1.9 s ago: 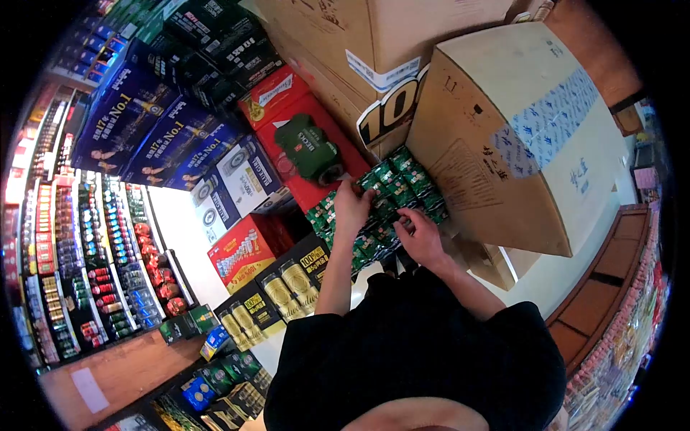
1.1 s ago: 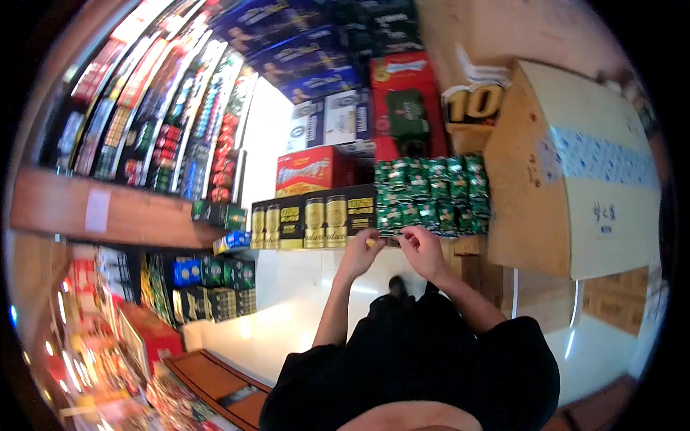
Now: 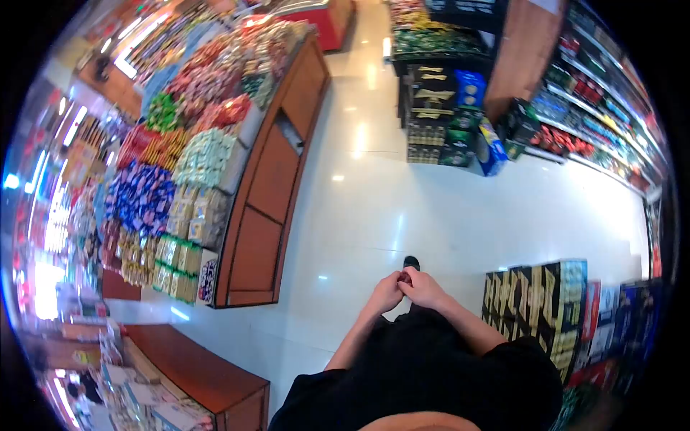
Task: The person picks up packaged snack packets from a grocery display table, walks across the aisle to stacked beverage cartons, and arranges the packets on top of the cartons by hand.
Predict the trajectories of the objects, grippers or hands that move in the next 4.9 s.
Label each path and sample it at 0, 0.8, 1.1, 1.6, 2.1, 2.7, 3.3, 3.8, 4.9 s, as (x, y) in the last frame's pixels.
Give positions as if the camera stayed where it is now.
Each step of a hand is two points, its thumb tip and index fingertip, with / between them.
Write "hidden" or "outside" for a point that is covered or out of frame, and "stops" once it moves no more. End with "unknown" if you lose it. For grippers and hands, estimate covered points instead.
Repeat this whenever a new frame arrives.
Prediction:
green snack packet: hidden hidden hidden hidden hidden hidden (260, 90) (260, 71) (354, 77)
left hand: (403, 285)/(404, 278) (327, 162)/(327, 162) (293, 140)/(295, 139) (259, 111)/(262, 110) (264, 81)/(265, 81) (259, 81)/(260, 84) (263, 92)/(266, 92) (262, 73)/(259, 76) (356, 76)/(349, 79)
right hand: (402, 284)/(404, 276) (319, 160)/(324, 159) (285, 134)/(291, 134) (258, 111)/(262, 111) (259, 78)/(263, 79) (258, 72)/(261, 72) (257, 82)/(261, 84) (259, 65)/(264, 68) (362, 75)/(356, 80)

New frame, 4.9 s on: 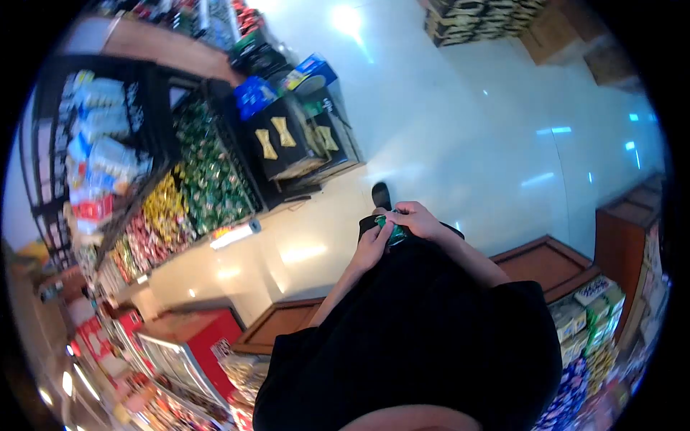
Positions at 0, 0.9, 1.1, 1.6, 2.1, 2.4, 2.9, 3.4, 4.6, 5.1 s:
green snack packet: (390, 228) (419, 132) (451, 122) (508, 109) (524, 64) (525, 29) outside outside hidden hidden
left hand: (391, 225)/(393, 237) (414, 130)/(419, 158) (446, 121)/(447, 150) (505, 108)/(503, 131) (521, 59)/(518, 72) (516, 23)/(516, 36) outside outside unknown
right hand: (389, 213)/(396, 222) (410, 128)/(413, 136) (445, 115)/(445, 123) (510, 103)/(507, 113) (524, 57)/(518, 66) (524, 21)/(516, 27) outside outside unknown

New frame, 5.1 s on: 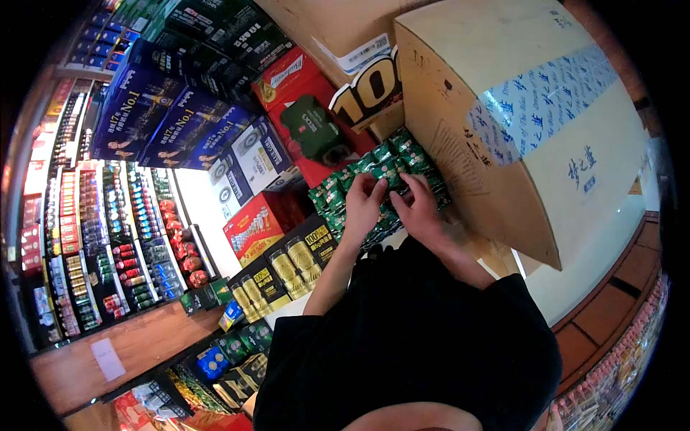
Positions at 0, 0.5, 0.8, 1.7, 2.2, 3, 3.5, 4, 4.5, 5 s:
green snack packet: (384, 178) (391, 149) (395, 143) hidden hidden hidden hidden hidden hidden hidden
left hand: (382, 181)/(377, 182) (397, 151)/(391, 155) (402, 145)/(393, 149) (339, 284)/(343, 278) (318, 409)/(312, 403) outside outside outside outside outside
right hand: (393, 196)/(402, 175) (409, 194)/(419, 166) (412, 193)/(421, 166) (329, 291)/(330, 279) (312, 420)/(314, 416) outside outside outside outside outside

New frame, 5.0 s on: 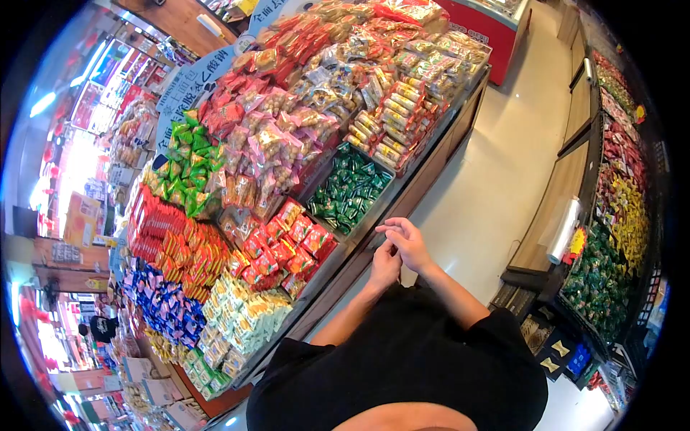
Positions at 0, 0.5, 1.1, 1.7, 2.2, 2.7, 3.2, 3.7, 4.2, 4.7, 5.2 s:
green snack packet: hidden hidden hidden (367, 183) (402, 251) (424, 360) outside outside outside outside outside
left hand: (404, 245)/(407, 236) (369, 189)/(367, 191) (357, 175)/(350, 187) (363, 183)/(355, 195) (400, 253)/(394, 256) (423, 361)/(414, 357) outside outside outside outside outside
right hand: (390, 231)/(387, 223) (365, 187)/(377, 186) (358, 188)/(367, 182) (367, 176)/(373, 182) (406, 241)/(407, 249) (431, 360)/(426, 358) outside outside outside outside outside

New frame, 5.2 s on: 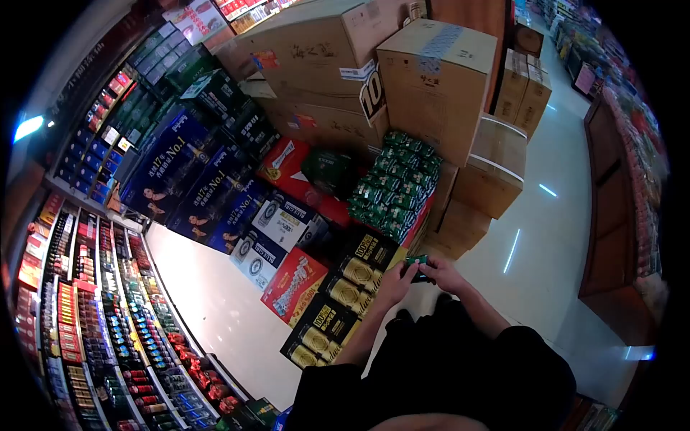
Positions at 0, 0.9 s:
green snack packet: (416, 265) (388, 151)
left hand: (415, 264)/(410, 270) (390, 148)/(387, 156)
right hand: (419, 265)/(418, 270) (410, 154)/(406, 149)

